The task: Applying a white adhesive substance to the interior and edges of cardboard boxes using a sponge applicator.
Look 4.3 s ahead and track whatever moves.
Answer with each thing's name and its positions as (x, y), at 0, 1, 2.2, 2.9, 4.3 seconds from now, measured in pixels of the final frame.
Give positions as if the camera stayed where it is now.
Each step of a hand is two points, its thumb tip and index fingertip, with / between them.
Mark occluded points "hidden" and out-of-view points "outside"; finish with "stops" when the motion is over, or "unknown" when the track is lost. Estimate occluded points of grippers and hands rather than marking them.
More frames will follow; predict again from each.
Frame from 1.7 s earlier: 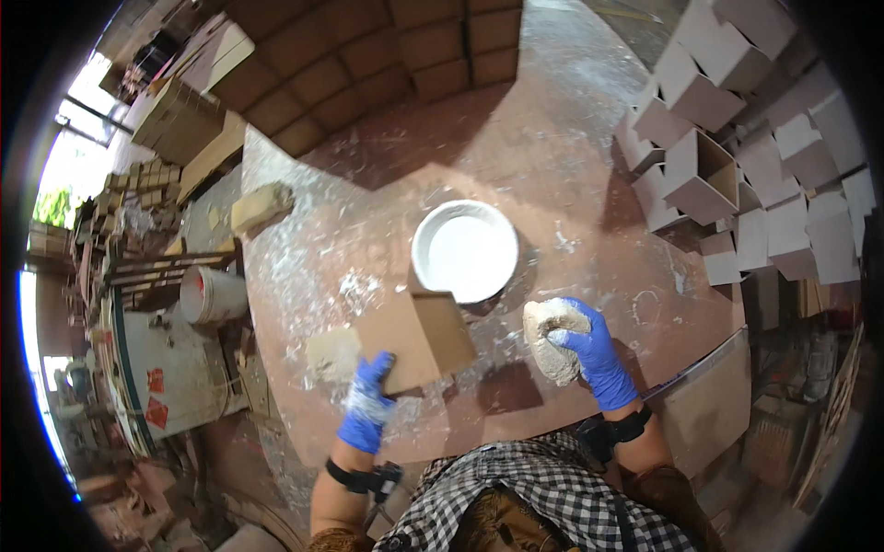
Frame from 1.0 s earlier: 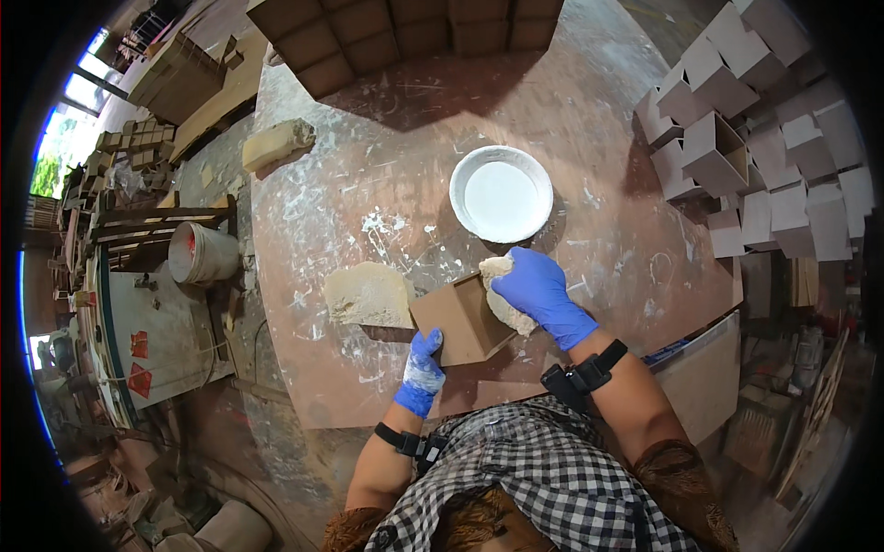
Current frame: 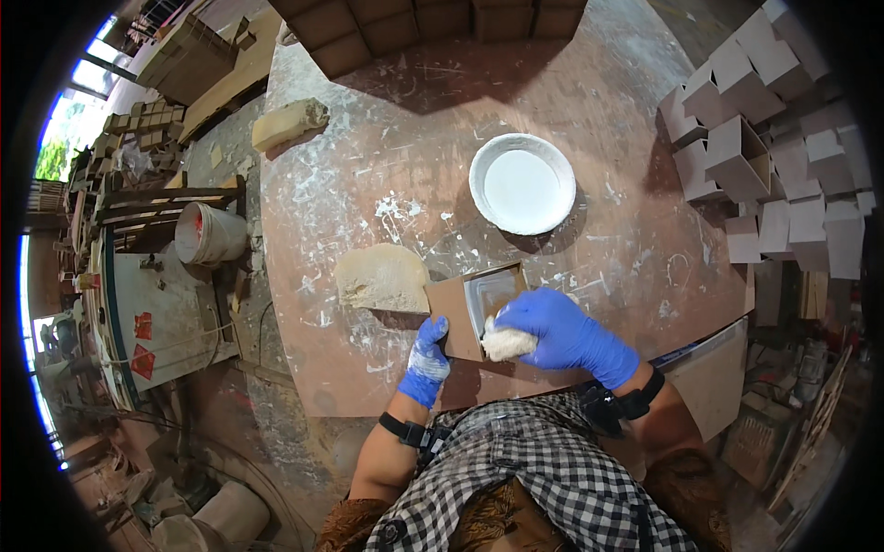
small whitish sponge applicator: (508, 339) (544, 301) (513, 286) (483, 305) (551, 324)
large wedge-shaped yellowish sponge: (383, 279) (383, 279) (379, 271) (378, 268) (385, 260)
left hand: (445, 320)/(457, 301) (439, 304)/(450, 291) (434, 275)/(448, 270) (436, 265)/(447, 261) (435, 300)/(447, 291)
right hand: (517, 350)/(499, 324) (538, 351)/(527, 346) (511, 298)/(499, 289) (496, 311)/(475, 301) (550, 343)/(531, 339)

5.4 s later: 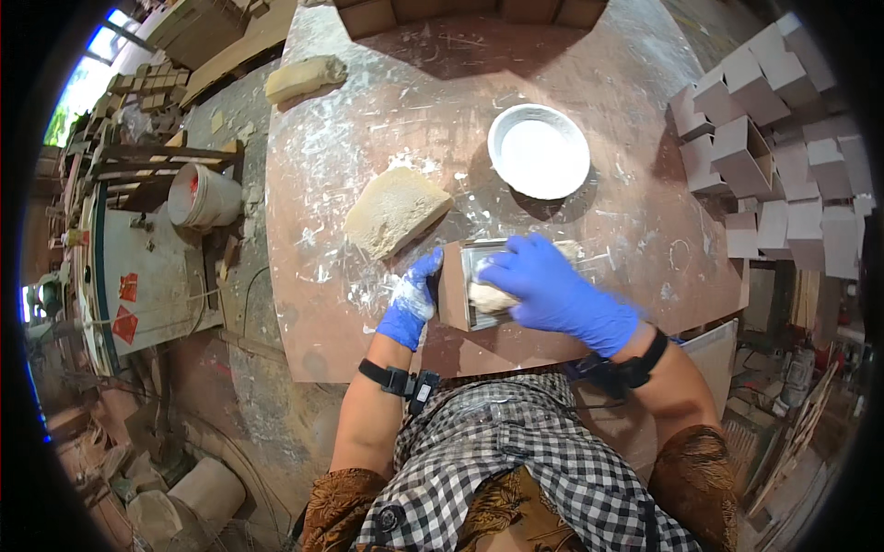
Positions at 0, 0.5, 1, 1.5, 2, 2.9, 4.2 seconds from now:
open brown cardboard box: (470, 284) (482, 287) (489, 285) (493, 283) (476, 289) (488, 288) (483, 286)
small whitish sponge applicator: (497, 288) (510, 270) (546, 320) (540, 253) (513, 297) (511, 245) (525, 243)
right hand: (510, 302)/(485, 288) (513, 275)/(509, 251) (538, 312)/(536, 288) (537, 229)/(531, 221) (510, 281)/(501, 261) (510, 255)/(507, 223) (538, 249)/(522, 224)

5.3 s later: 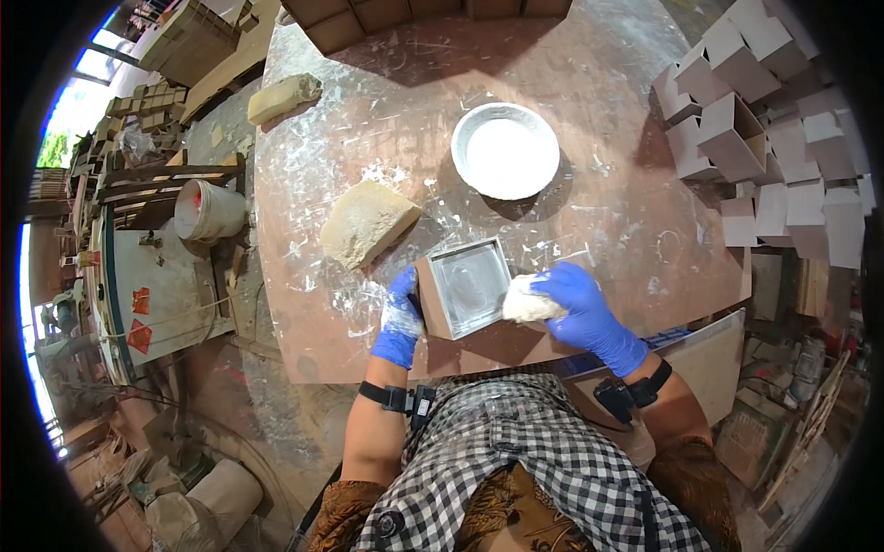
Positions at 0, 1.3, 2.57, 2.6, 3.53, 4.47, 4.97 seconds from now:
open brown cardboard box: (463, 288) (438, 278) (476, 270) (475, 270) (483, 253) (495, 252) (472, 255)
small whitish sponge applicator: (528, 298) (549, 269) (518, 167) (523, 168) (516, 216) (494, 203) (482, 249)
left hand: (410, 270)/(423, 262) (404, 255)/(395, 241) (471, 279)/(476, 258) (471, 278)/(477, 256) (504, 269)/(510, 249) (504, 263)/(515, 255) (500, 251)/(512, 244)
right hand: (541, 313)/(532, 288) (514, 307)/(503, 293) (520, 167)/(529, 151) (521, 168)/(534, 153) (524, 229)/(519, 203) (509, 220)/(487, 204) (506, 261)/(486, 245)

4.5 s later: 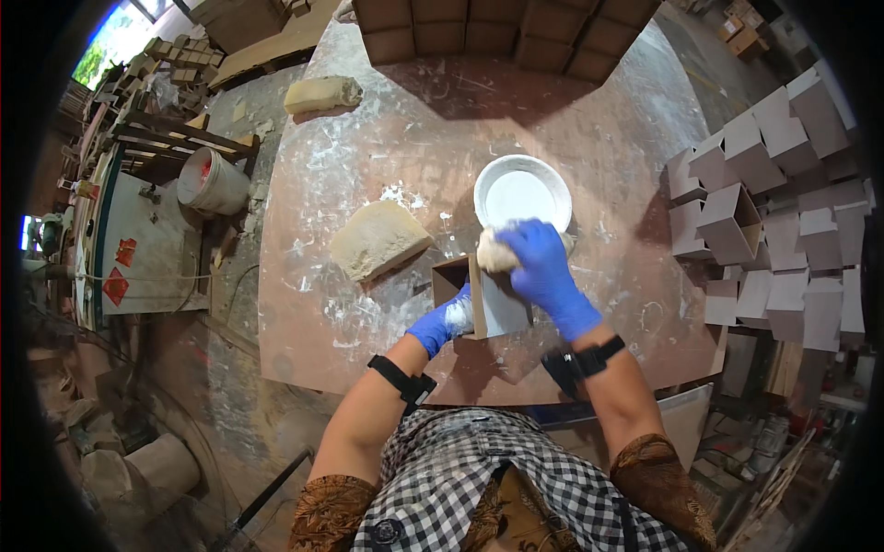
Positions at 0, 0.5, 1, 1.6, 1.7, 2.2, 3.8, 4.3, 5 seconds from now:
open brown cardboard box: (483, 295) (463, 295) (469, 284) (471, 293) (472, 295) (474, 295) (475, 292) (468, 301) (463, 294)
small whitish sponge applicator: (497, 251) (478, 292) (472, 312) (514, 295) (522, 339) (498, 256) (513, 360) (471, 283) (545, 292)
left hand: (491, 308)/(502, 302) (491, 296)/(503, 291) (499, 310)/(508, 292) (487, 301)/(498, 288) (486, 301)/(498, 289) (488, 300)/(501, 287) (477, 282)/(491, 286) (480, 276)/(489, 279) (475, 313)/(477, 294)
right hand: (507, 269)/(492, 251) (499, 307)/(484, 289) (493, 316)/(475, 302) (528, 300)/(519, 283) (534, 342)/(522, 330) (515, 265)/(506, 243) (523, 359)/(512, 344) (484, 290)/(474, 267) (544, 304)/(551, 277)

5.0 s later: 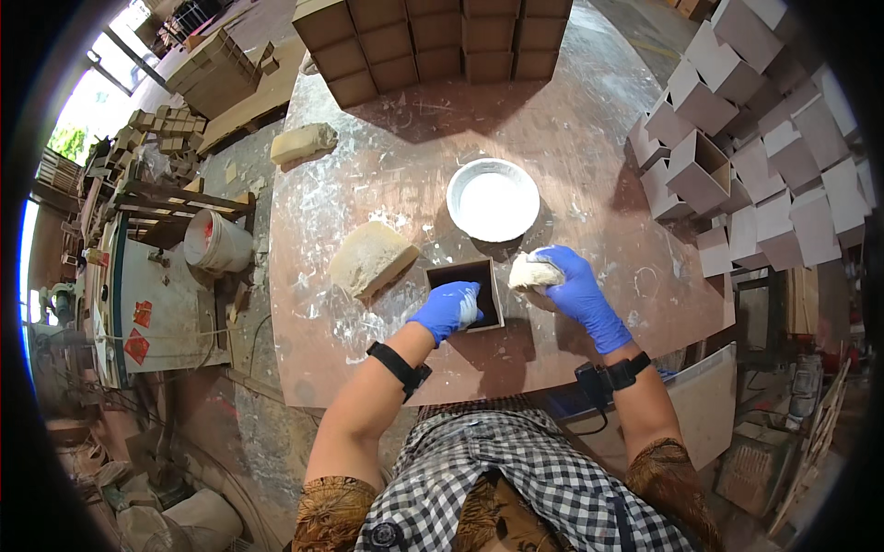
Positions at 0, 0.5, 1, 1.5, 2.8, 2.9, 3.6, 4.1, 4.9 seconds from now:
small whitish sponge applicator: (533, 272) (500, 300) (496, 266) (563, 293) (510, 209) (513, 207) (520, 243) (496, 258) (502, 286)
left hand: (478, 308)/(477, 291) (462, 317)/(470, 305) (471, 310)/(477, 304) (483, 307)/(458, 304) (501, 314)/(495, 288) (498, 315)/(494, 289) (494, 313)/(493, 294) (488, 314)/(487, 294) (480, 317)/(482, 299)
right hand: (534, 283)/(535, 256) (515, 300)/(495, 285) (511, 278)/(495, 261) (561, 306)/(564, 282) (510, 210)/(513, 204) (512, 211)/(516, 203) (523, 248)/(522, 221) (509, 259)/(496, 242) (516, 289)/(502, 272)

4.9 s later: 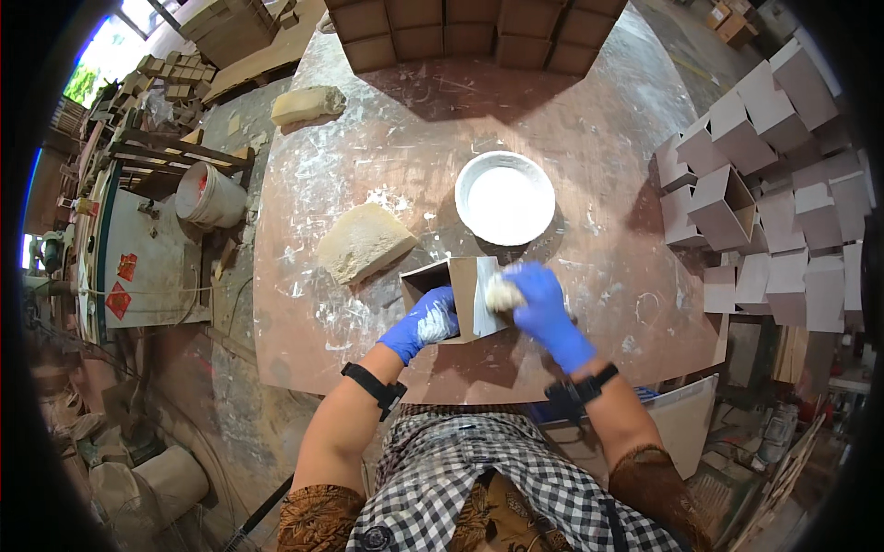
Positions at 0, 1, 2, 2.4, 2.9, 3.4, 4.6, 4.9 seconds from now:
small whitish sponge applicator: (503, 293) (493, 256) (463, 295) (474, 266) (499, 352) (471, 323) (473, 242) (464, 351)
left hand: (474, 320)/(479, 301) (476, 321)/(481, 302) (473, 317)/(478, 302) (491, 312)/(492, 295) (496, 316)/(495, 292) (486, 314)/(497, 301) (461, 309)/(470, 303) (464, 307)/(478, 297)
right hand: (517, 298)/(505, 278) (507, 271)/(494, 251) (480, 303)/(463, 285) (501, 275)/(471, 253) (514, 362)/(492, 339) (485, 323)/(470, 304) (486, 252)/(473, 226) (483, 355)/(461, 337)

